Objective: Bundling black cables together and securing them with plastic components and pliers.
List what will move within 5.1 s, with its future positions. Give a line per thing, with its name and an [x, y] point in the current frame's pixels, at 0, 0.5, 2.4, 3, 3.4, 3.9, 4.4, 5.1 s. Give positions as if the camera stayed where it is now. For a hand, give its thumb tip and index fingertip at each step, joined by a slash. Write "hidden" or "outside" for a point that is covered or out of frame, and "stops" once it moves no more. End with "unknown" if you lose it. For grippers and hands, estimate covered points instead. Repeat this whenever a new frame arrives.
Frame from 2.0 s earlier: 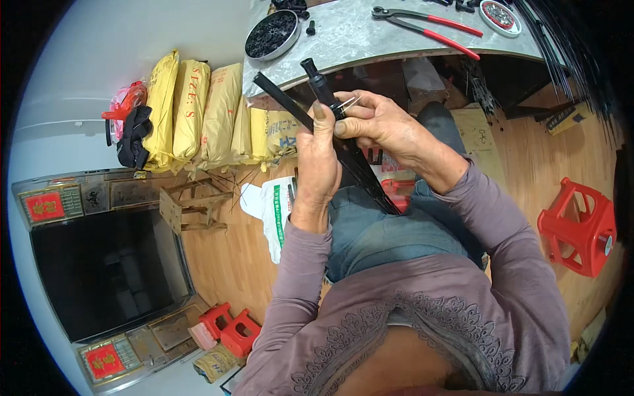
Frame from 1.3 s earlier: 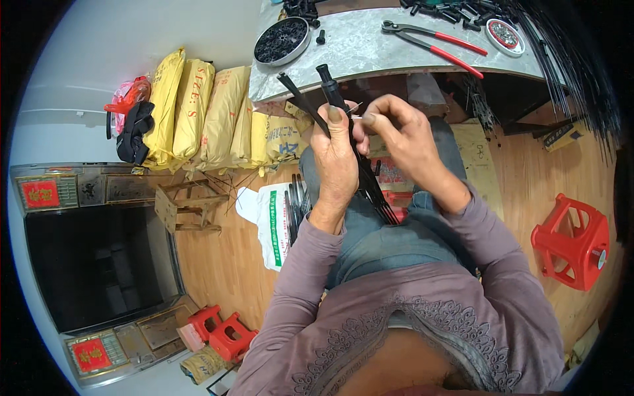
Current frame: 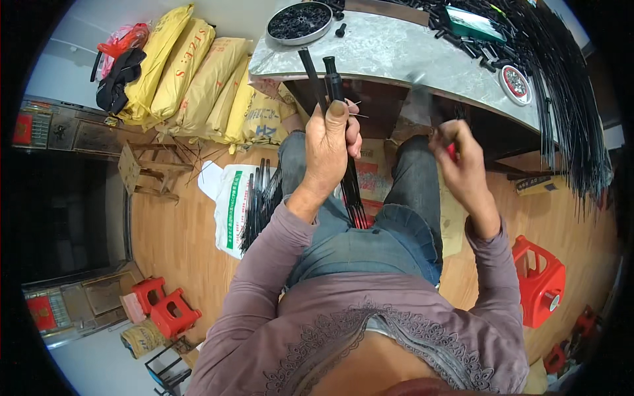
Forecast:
bundle of black umbrella ribs: [345, 153] [347, 156] [343, 165] [337, 166] [341, 166] [334, 163] [336, 162] [339, 166]
red-handled pliers: [436, 119] [411, 132] [399, 195] [392, 188] [403, 161] [403, 144] [401, 145] [401, 178]
left hand: [333, 101]/[354, 113] [342, 101]/[360, 112] [333, 122]/[365, 138] [317, 111]/[354, 128] [327, 108]/[354, 129] [312, 106]/[342, 122] [341, 102]/[345, 121] [326, 102]/[355, 126]
right hand: [440, 145]/[446, 139] [438, 147]/[436, 135] [417, 213]/[391, 213] [398, 204]/[399, 226] [418, 187]/[430, 176] [437, 167]/[442, 140] [438, 164]/[438, 147] [420, 189]/[415, 181]

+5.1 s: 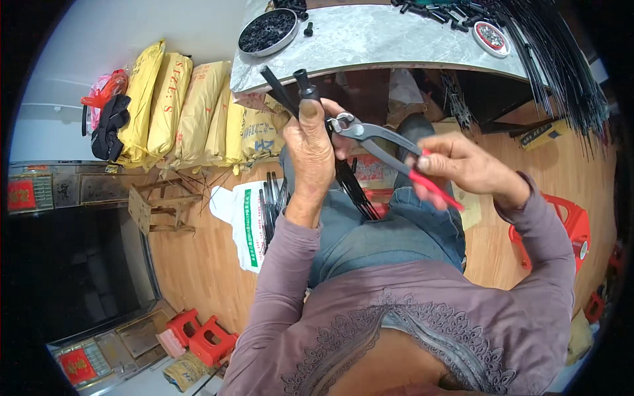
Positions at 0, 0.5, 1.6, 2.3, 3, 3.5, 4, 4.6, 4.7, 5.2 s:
bundle of black umbrella ribs: [335, 158] [343, 162] [351, 164] [342, 160] [350, 151] [355, 136] [350, 131] [344, 140] [340, 142] [326, 153]
red-handled pliers: [396, 154] [405, 162] [421, 170] [403, 167] [407, 158] [492, 25] [480, 18] [491, 16] [488, 14] [358, 88]
left hand: [306, 100]/[342, 117] [329, 114]/[350, 122] [342, 128]/[363, 129] [322, 109]/[362, 126] [325, 93]/[367, 118] [327, 85]/[361, 103] [324, 82]/[357, 99] [318, 84]/[355, 99] [315, 86]/[353, 100] [299, 101]/[333, 104]
right hand: [420, 163]/[414, 156] [435, 189]/[429, 185] [456, 194]/[450, 205] [416, 190]/[398, 192] [404, 177]/[421, 197] [495, 32]/[499, 29] [487, 30]/[490, 29] [487, 18]/[494, 18] [483, 18]/[489, 21] [335, 100]/[339, 118]

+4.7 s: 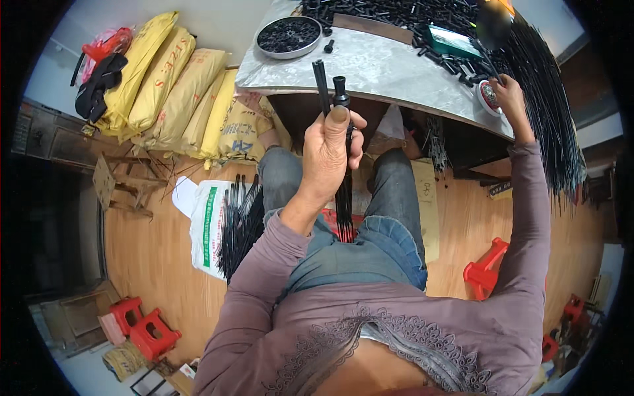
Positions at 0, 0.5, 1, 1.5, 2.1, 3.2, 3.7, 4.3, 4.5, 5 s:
bundle of black umbrella ribs: [342, 164] [325, 172] [319, 177] [321, 178] [316, 175] [322, 177] [327, 177] [336, 175] [333, 173] [306, 156]
red-handled pliers: [496, 76] [373, 119] [365, 128] [373, 129] [384, 151] [387, 187] [403, 189] [397, 187] [389, 181] [409, 75]
left hand: [336, 107]/[361, 128] [317, 116]/[341, 126] [312, 121]/[334, 129] [317, 121]/[340, 129] [298, 110]/[340, 133] [308, 113]/[345, 143] [314, 112]/[352, 144] [329, 113]/[356, 141] [321, 105]/[351, 133] [261, 95]/[304, 117]
right hand: [491, 78]/[495, 82] [349, 124]/[346, 142] [340, 132]/[335, 143] [346, 133]/[339, 143] [374, 168]/[364, 169] [374, 199]/[374, 203] [393, 199]/[391, 202] [377, 195]/[391, 201] [369, 187]/[382, 191] [391, 80]/[413, 74]

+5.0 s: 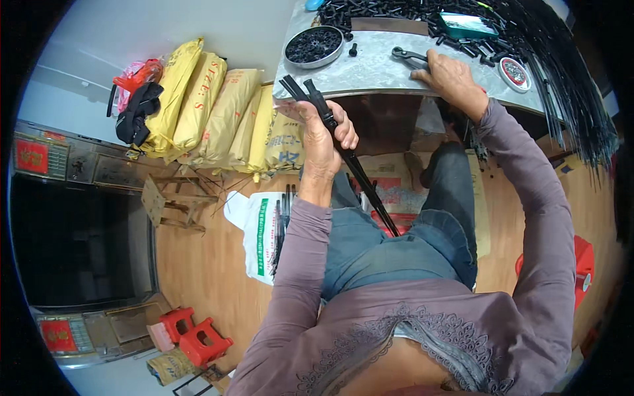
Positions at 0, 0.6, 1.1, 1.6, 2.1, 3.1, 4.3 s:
bundle of black umbrella ribs: [347, 153] [294, 152] [285, 146] [205, 153] [321, 118] [398, 167] [397, 171]
left hand: [297, 102]/[340, 118] [174, 141]/[210, 91] [177, 135]/[212, 89] [114, 156]/[148, 136] [137, 117]/[174, 112] [401, 128]/[400, 122] [399, 122]/[398, 128]
right hand: [416, 72]/[435, 63] [429, 110]/[427, 96] [441, 145]/[438, 138] [414, 217]/[413, 212] [386, 219]/[375, 176] [399, 153]/[401, 146] [404, 139]/[405, 139]

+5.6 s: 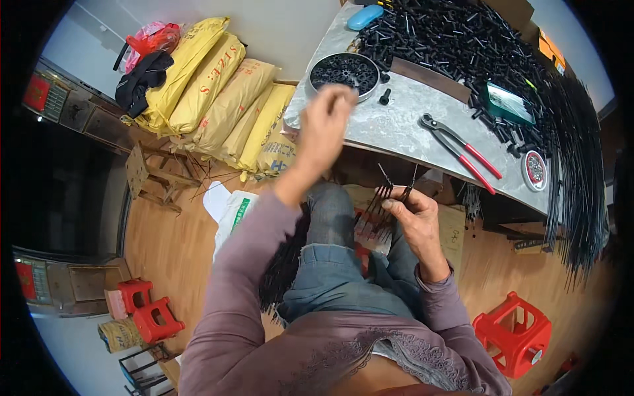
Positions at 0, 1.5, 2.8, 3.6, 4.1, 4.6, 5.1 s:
bundle of black umbrella ribs: [386, 213] [382, 218] [386, 217] [386, 228] [391, 235] [384, 220] [387, 224]
black plastic notched hub: hidden [378, 171] [387, 168] [389, 184] [395, 193] [383, 164] [380, 172]
left hand: [353, 96]/[355, 100] [371, 159]/[385, 158] [386, 173]/[390, 159] [390, 191]/[397, 171] [395, 199]/[405, 185] [390, 173]/[386, 153] [387, 185]/[385, 158]
right hand: [387, 201]/[385, 194] [379, 201]/[377, 199] [381, 197]/[378, 200] [385, 203]/[386, 209] [386, 212]/[394, 218] [378, 189]/[382, 198] [387, 195]/[382, 195]

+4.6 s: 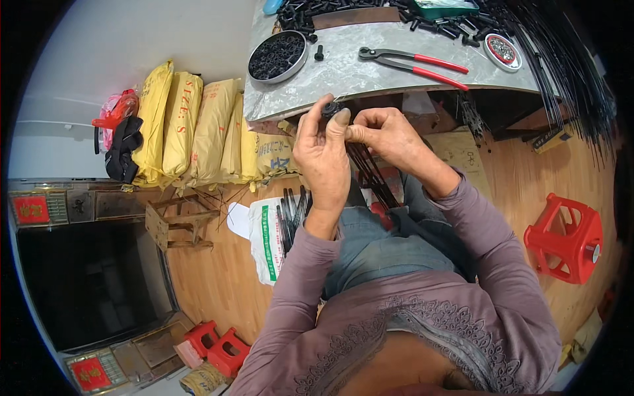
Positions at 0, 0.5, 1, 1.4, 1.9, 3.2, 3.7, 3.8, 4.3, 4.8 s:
bundle of black umbrella ribs: [363, 160] [363, 162] [367, 166] [368, 166] [369, 174] [354, 180] [357, 190] [356, 190] [354, 196] [352, 201]
black plastic notched hub: [332, 109] [329, 116] [335, 118] [338, 113] [334, 124] [310, 139] [310, 142] [309, 141] [311, 151] [308, 160]
left hand: [341, 113]/[331, 98] [338, 124]/[329, 102] [336, 121]/[336, 103] [335, 116]/[336, 100] [343, 118]/[345, 111] [327, 143]/[322, 124] [331, 149]/[328, 135] [330, 147]/[327, 135] [345, 155]/[336, 144] [296, 179]/[348, 160]
right hand: [343, 134]/[355, 142] [350, 135]/[350, 138] [353, 141]/[356, 146] [353, 138]/[355, 144] [348, 145]/[358, 153] [348, 157]/[346, 148] [349, 167]/[343, 160] [349, 167]/[343, 159] [349, 171]/[343, 163] [349, 178]/[341, 166]

